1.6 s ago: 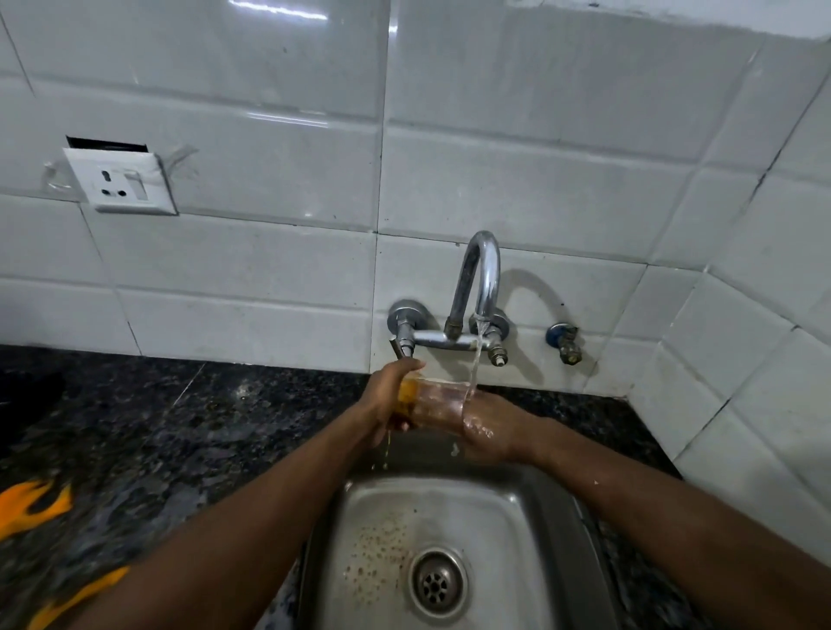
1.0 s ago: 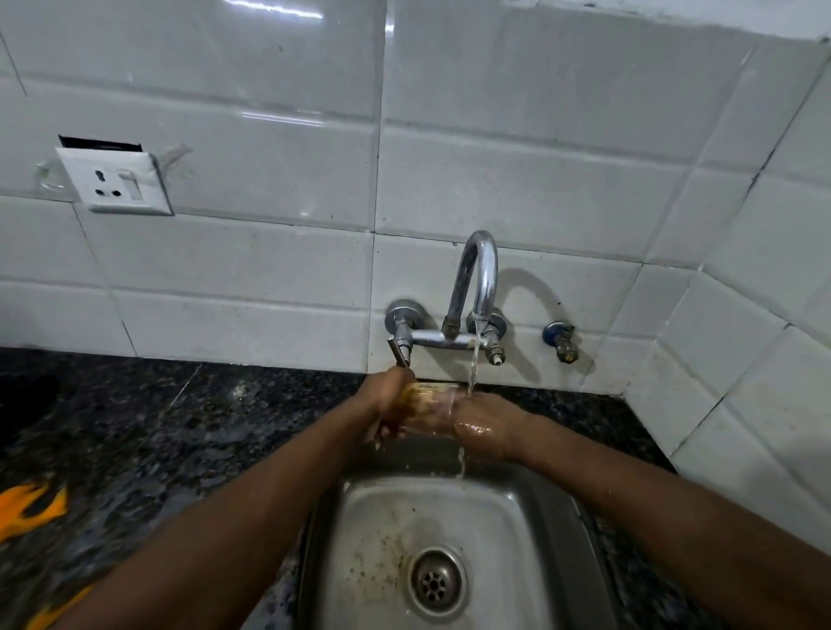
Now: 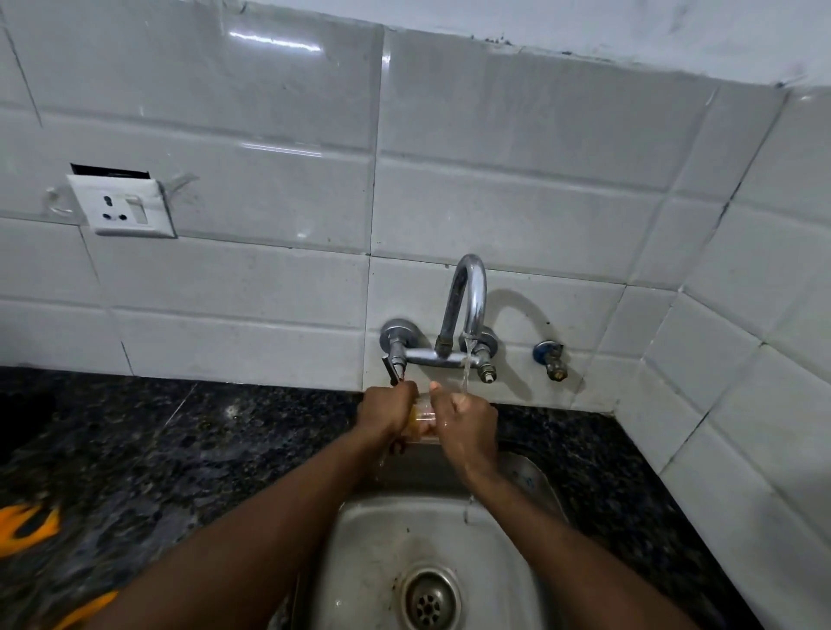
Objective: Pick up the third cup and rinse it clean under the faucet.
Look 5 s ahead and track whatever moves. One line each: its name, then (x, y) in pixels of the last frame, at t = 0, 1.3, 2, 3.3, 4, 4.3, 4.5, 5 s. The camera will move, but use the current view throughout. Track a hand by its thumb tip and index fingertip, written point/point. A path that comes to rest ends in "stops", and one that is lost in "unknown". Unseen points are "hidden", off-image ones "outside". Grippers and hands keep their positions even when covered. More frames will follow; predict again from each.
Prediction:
left hand: (413, 387)/(418, 408) (401, 372)/(405, 389) (410, 373)/(418, 385) (406, 388)/(417, 413) (408, 390)/(419, 404) (408, 374)/(416, 391) (408, 369)/(413, 388) (406, 374)/(418, 394)
right hand: (433, 382)/(431, 420) (426, 457)/(396, 417) (433, 447)/(395, 421) (435, 456)/(418, 438) (426, 376)/(430, 407) (437, 369)/(431, 401) (434, 365)/(433, 394) (438, 357)/(430, 392)

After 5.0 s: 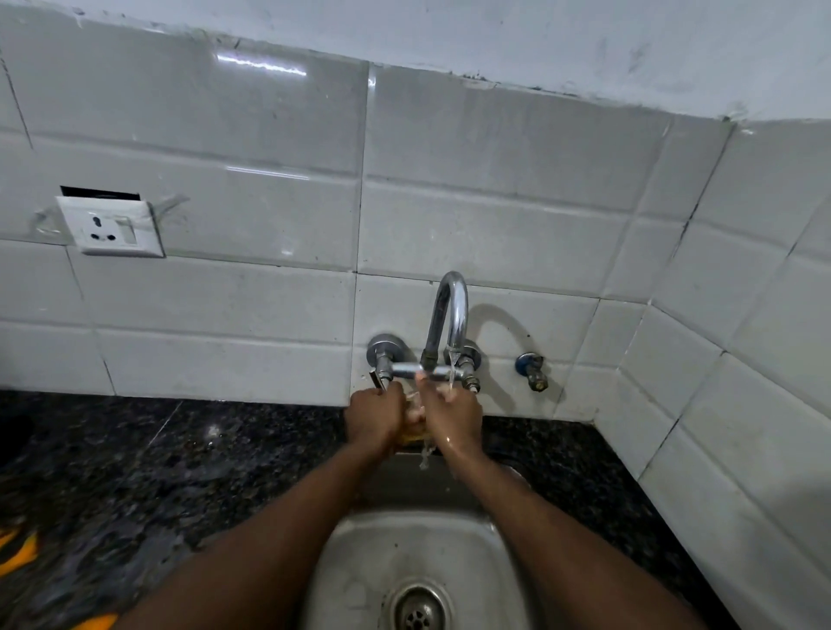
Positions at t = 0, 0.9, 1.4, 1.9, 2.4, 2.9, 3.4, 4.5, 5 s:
clear drinking glass: (414, 418) (421, 419) (408, 418) (415, 416) (427, 419) (441, 406) (437, 410) (424, 409) (430, 404)
left hand: (393, 387)/(405, 407) (400, 381)/(401, 404) (399, 386)/(414, 404) (398, 404)/(413, 413) (420, 386)/(422, 394) (421, 365)/(418, 387) (432, 351)/(435, 391) (399, 368)/(419, 382) (398, 358)/(401, 366)
right hand: (423, 370)/(416, 404) (443, 385)/(425, 411) (418, 375)/(417, 402) (414, 383)/(435, 391) (440, 452)/(424, 406) (415, 441)/(419, 401) (414, 442)/(422, 394) (427, 438)/(405, 375) (429, 419)/(422, 368)

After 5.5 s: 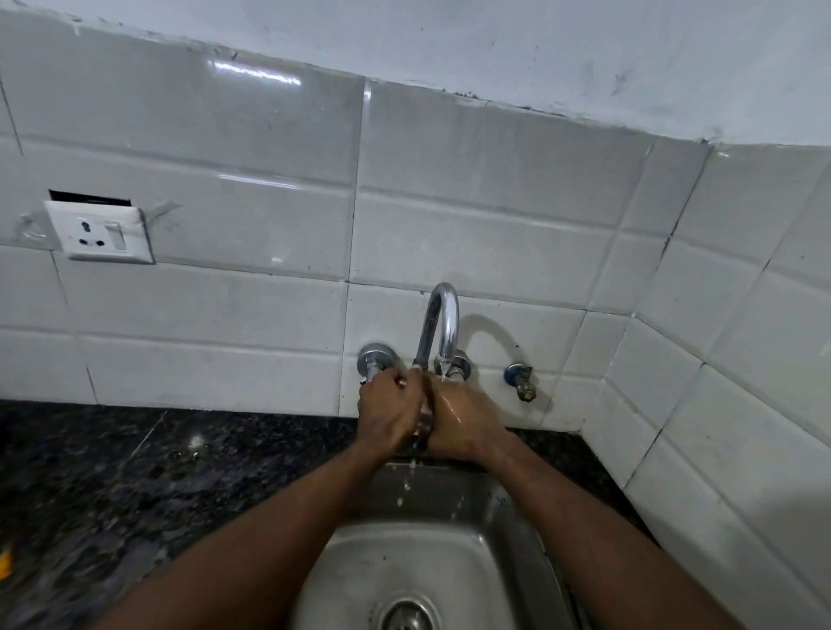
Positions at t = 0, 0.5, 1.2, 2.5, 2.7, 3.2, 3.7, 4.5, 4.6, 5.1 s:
left hand: (414, 365)/(414, 382) (383, 359)/(403, 399) (420, 405)/(443, 425) (389, 376)/(376, 397) (430, 380)/(417, 384) (417, 372)/(414, 392) (429, 370)/(425, 397) (394, 411)/(432, 447) (408, 407)/(446, 423) (399, 381)/(402, 402)
right hand: (407, 433)/(408, 380) (419, 436)/(431, 370) (422, 394)/(452, 405) (398, 452)/(411, 403) (419, 457)/(421, 412) (413, 439)/(424, 395) (411, 445)/(421, 403) (410, 397)/(453, 379) (417, 392)/(458, 381) (412, 411)/(419, 398)

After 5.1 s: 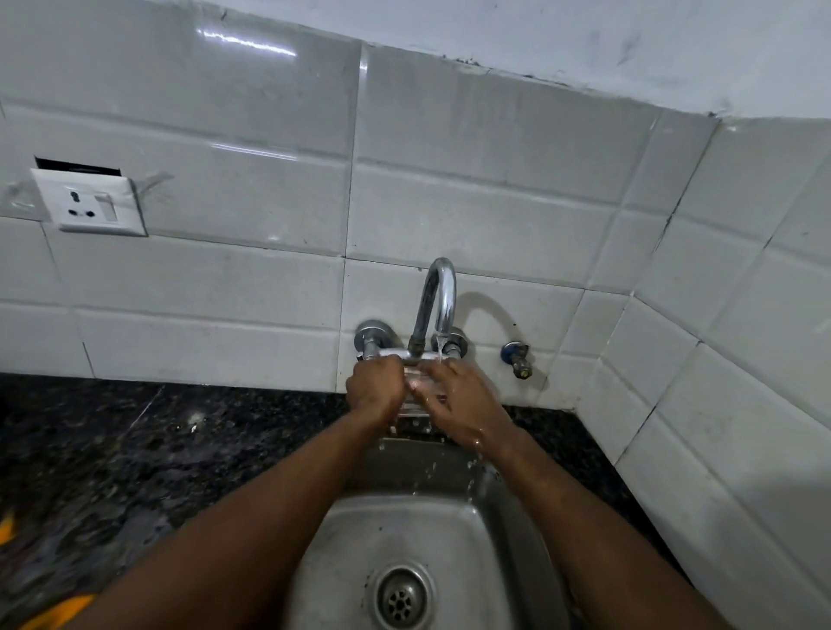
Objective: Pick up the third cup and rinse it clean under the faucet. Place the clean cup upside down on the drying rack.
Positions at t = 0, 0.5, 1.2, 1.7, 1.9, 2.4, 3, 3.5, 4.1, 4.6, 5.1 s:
clear drinking glass: (415, 394) (440, 414) (436, 404) (434, 394) (425, 395) (376, 413) (261, 391) (67, 384) outside outside outside
chrome faucet lever handle: (367, 356) (370, 353) (368, 360) (371, 370) (371, 370) (366, 356) (366, 374) stops
left hand: (396, 356)/(398, 377) (389, 341)/(388, 368) (372, 353)/(362, 372) (391, 378)/(421, 417) (407, 379)/(418, 399) (383, 345)/(356, 348) (239, 318)/(227, 333) outside outside outside outside
right hand: (408, 385)/(415, 373) (415, 414)/(442, 373) (404, 401)/(440, 361) (406, 377)/(455, 354) (408, 377)/(449, 369) (377, 391)/(375, 385) (232, 411)/(267, 370) (26, 405)/(85, 368) outside outside outside

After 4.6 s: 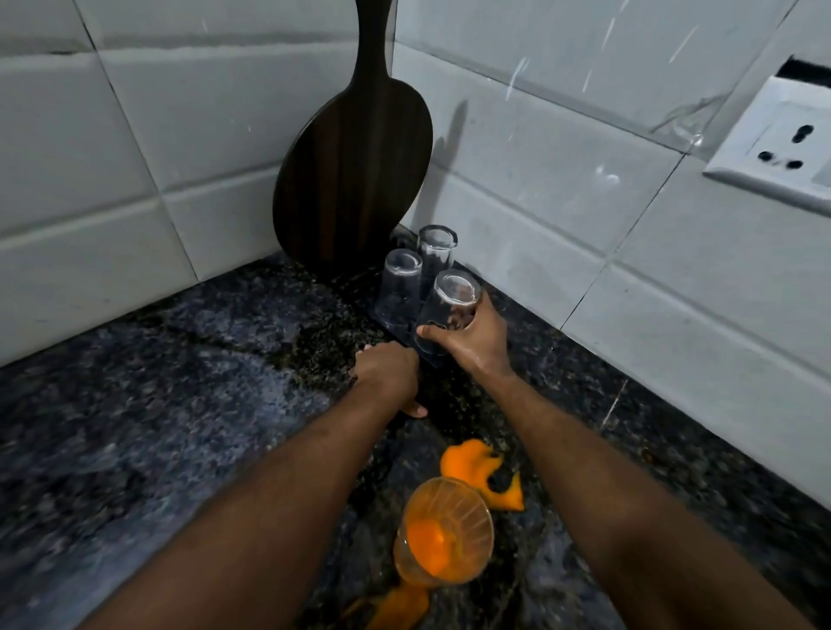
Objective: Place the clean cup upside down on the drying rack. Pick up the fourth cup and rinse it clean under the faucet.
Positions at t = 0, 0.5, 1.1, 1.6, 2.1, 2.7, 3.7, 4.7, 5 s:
clear drinking glass with orange residue: (441, 534) (441, 534) (445, 559) outside outside outside outside outside outside
left hand: (423, 413)/(396, 369) (425, 416)/(397, 371) (432, 507)/(407, 543) outside outside outside outside outside outside
right hand: (421, 331)/(459, 289) (419, 336)/(472, 294) (475, 441)/(443, 477) outside outside outside outside outside outside

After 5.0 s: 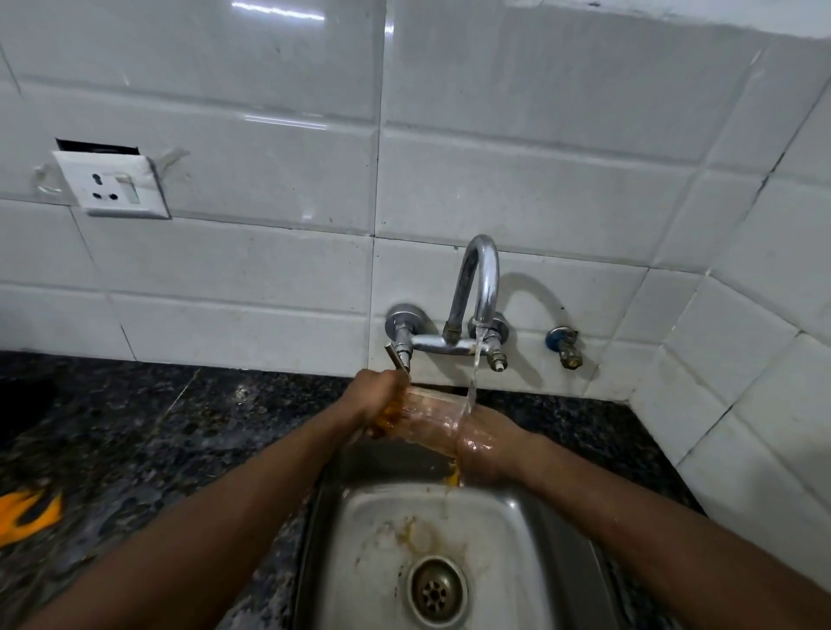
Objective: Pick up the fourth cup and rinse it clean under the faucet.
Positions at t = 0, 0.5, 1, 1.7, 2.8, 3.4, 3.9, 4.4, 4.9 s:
clear drinking glass with orange residue: (423, 418) (423, 411) (418, 420) (427, 416) (427, 404) (425, 412) (429, 406) (424, 408) (424, 402)
left hand: (404, 377)/(404, 397) (404, 369)/(410, 391) (396, 378)/(400, 400) (408, 367)/(404, 394) (408, 354)/(412, 379) (403, 372)/(405, 394) (413, 369)/(414, 377) (403, 369)/(405, 393) (405, 357)/(406, 382)
right hand: (430, 451)/(402, 418) (436, 438)/(399, 411) (421, 436)/(391, 414) (433, 427)/(419, 407) (438, 438)/(406, 411) (437, 427)/(409, 407) (451, 366)/(438, 391) (447, 368)/(435, 402) (450, 366)/(439, 401)

